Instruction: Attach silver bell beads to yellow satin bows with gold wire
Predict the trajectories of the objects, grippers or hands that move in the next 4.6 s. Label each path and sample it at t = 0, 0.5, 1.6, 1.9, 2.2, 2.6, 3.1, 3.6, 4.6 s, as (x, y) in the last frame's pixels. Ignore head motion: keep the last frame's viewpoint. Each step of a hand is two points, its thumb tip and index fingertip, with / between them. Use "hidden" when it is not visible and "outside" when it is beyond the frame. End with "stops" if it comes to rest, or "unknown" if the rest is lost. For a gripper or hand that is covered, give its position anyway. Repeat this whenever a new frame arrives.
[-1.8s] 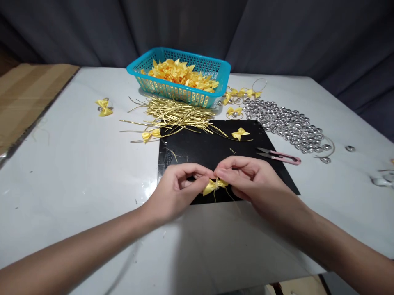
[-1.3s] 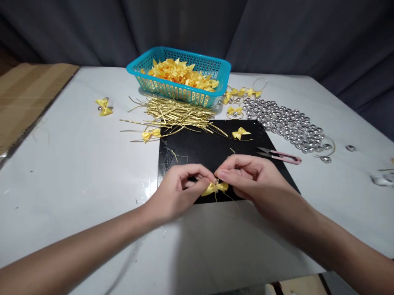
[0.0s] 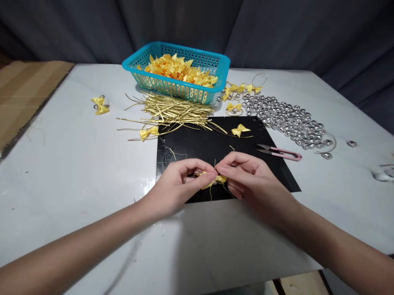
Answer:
needle with gold thread: (215, 167) (211, 164) (221, 161) (221, 155) (239, 137) (253, 108) (220, 151) (215, 154) (217, 117)
right hand: (215, 168)/(220, 173) (212, 174)/(214, 171) (218, 150)/(221, 155) (217, 137)/(221, 146) (243, 101)/(238, 111) (266, 54)/(267, 53) (214, 152)/(228, 179) (209, 144)/(212, 152) (214, 83)/(216, 80)

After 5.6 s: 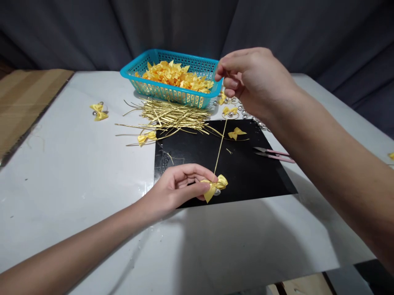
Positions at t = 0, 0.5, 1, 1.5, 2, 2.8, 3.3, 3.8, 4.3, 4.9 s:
yellow satin bow with silver bell: (215, 186) (211, 187) (216, 184) (213, 190) (216, 186) (216, 188) (213, 180) (218, 180) (225, 155) (226, 159)
needle with gold thread: (225, 123) (238, 143) (255, 171) (216, 190) (217, 179) (212, 185) (239, 145) (375, 143) (238, 150) (219, 155)
left hand: (214, 183)/(218, 183) (213, 183)/(213, 189) (217, 189)/(218, 184) (216, 186)/(214, 194) (220, 191)/(219, 191) (217, 184)/(213, 172) (215, 187)/(211, 177) (224, 180)/(214, 176) (232, 157)/(224, 154) (230, 157)/(225, 161)

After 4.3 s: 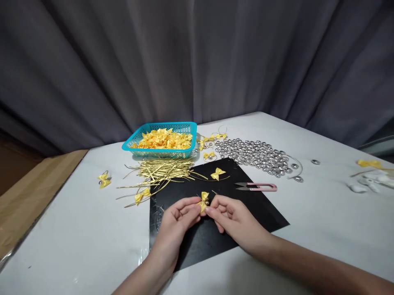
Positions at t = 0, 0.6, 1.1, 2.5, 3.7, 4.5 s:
yellow satin bow with silver bell: (204, 202) (205, 206) (207, 205) (217, 230) (207, 211) (216, 230)
needle with gold thread: (214, 195) (200, 202) (203, 200) (210, 207) (204, 200) (213, 206)
left hand: (207, 205)/(204, 201) (206, 204)/(205, 208) (207, 206)/(206, 209) (221, 221)/(215, 231) (205, 207)/(207, 209) (216, 222)/(216, 231)
right hand: (203, 206)/(211, 217) (200, 211)/(210, 220) (201, 210)/(211, 219) (208, 204)/(208, 206) (211, 226)/(205, 236) (212, 200)/(215, 205)

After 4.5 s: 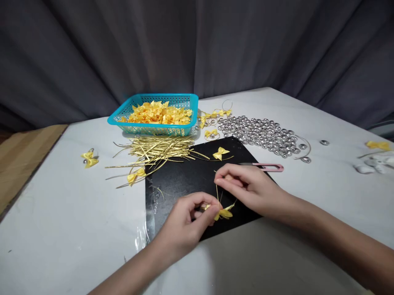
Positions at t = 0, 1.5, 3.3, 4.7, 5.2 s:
yellow satin bow with silver bell: (220, 212) (213, 201) (208, 199) (213, 204) (214, 202)
needle with gold thread: (217, 187) (206, 190) (257, 133) hidden hidden
left hand: (221, 205)/(220, 212) (213, 193)/(213, 198) (205, 194)/(209, 200) (209, 203)/(215, 209) (210, 206)/(216, 203)
right hand: (217, 181)/(219, 186) (205, 184)/(204, 190) (393, 10)/(281, 86) unknown

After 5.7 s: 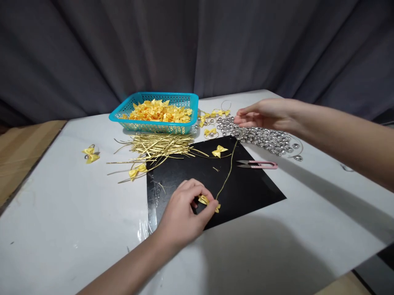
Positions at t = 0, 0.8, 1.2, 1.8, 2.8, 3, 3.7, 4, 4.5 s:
yellow satin bow with silver bell: (209, 203) (217, 205) (217, 206) (225, 215) (221, 212) (218, 212) (220, 215) stops
needle with gold thread: (233, 156) (230, 166) (230, 166) (230, 166) (222, 173) (217, 173) stops
pink thread snips: (257, 164) (259, 164) (264, 163) (236, 186) (234, 152) (235, 157) (244, 211) (238, 213) (239, 213)
left hand: (215, 201)/(214, 207) (214, 198)/(212, 197) (223, 208)/(224, 210) (233, 225)/(222, 210) (224, 206)/(230, 208) (222, 209)/(223, 199) (225, 220)/(221, 188) stops
right hand: (247, 100)/(242, 116) (260, 170)/(251, 160) (264, 168)/(262, 164) (219, 200)/(234, 213) (215, 163)/(227, 169) (233, 155)/(234, 167) (242, 216)/(265, 225) (236, 218)/(261, 228) (237, 218)/(265, 230)

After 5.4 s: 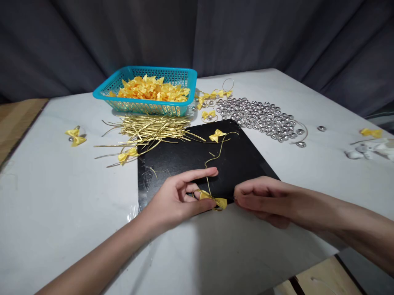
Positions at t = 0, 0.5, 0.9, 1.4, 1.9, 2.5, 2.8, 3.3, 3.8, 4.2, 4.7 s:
left hand: (219, 205)/(216, 171) (218, 208)/(216, 172) (219, 208)/(215, 171) (219, 208)/(215, 169) (218, 207)/(215, 169) (219, 212)/(216, 169) (219, 213)/(215, 169) (220, 215)/(215, 169) stops
right hand: (230, 201)/(260, 213) (229, 202)/(257, 210) (227, 205)/(254, 216) (231, 208)/(253, 217) (227, 206)/(247, 213) (230, 211)/(245, 216) (228, 210)/(245, 217) (231, 203)/(248, 215) (230, 201)/(250, 212) (230, 202)/(253, 211) (227, 204)/(241, 214)

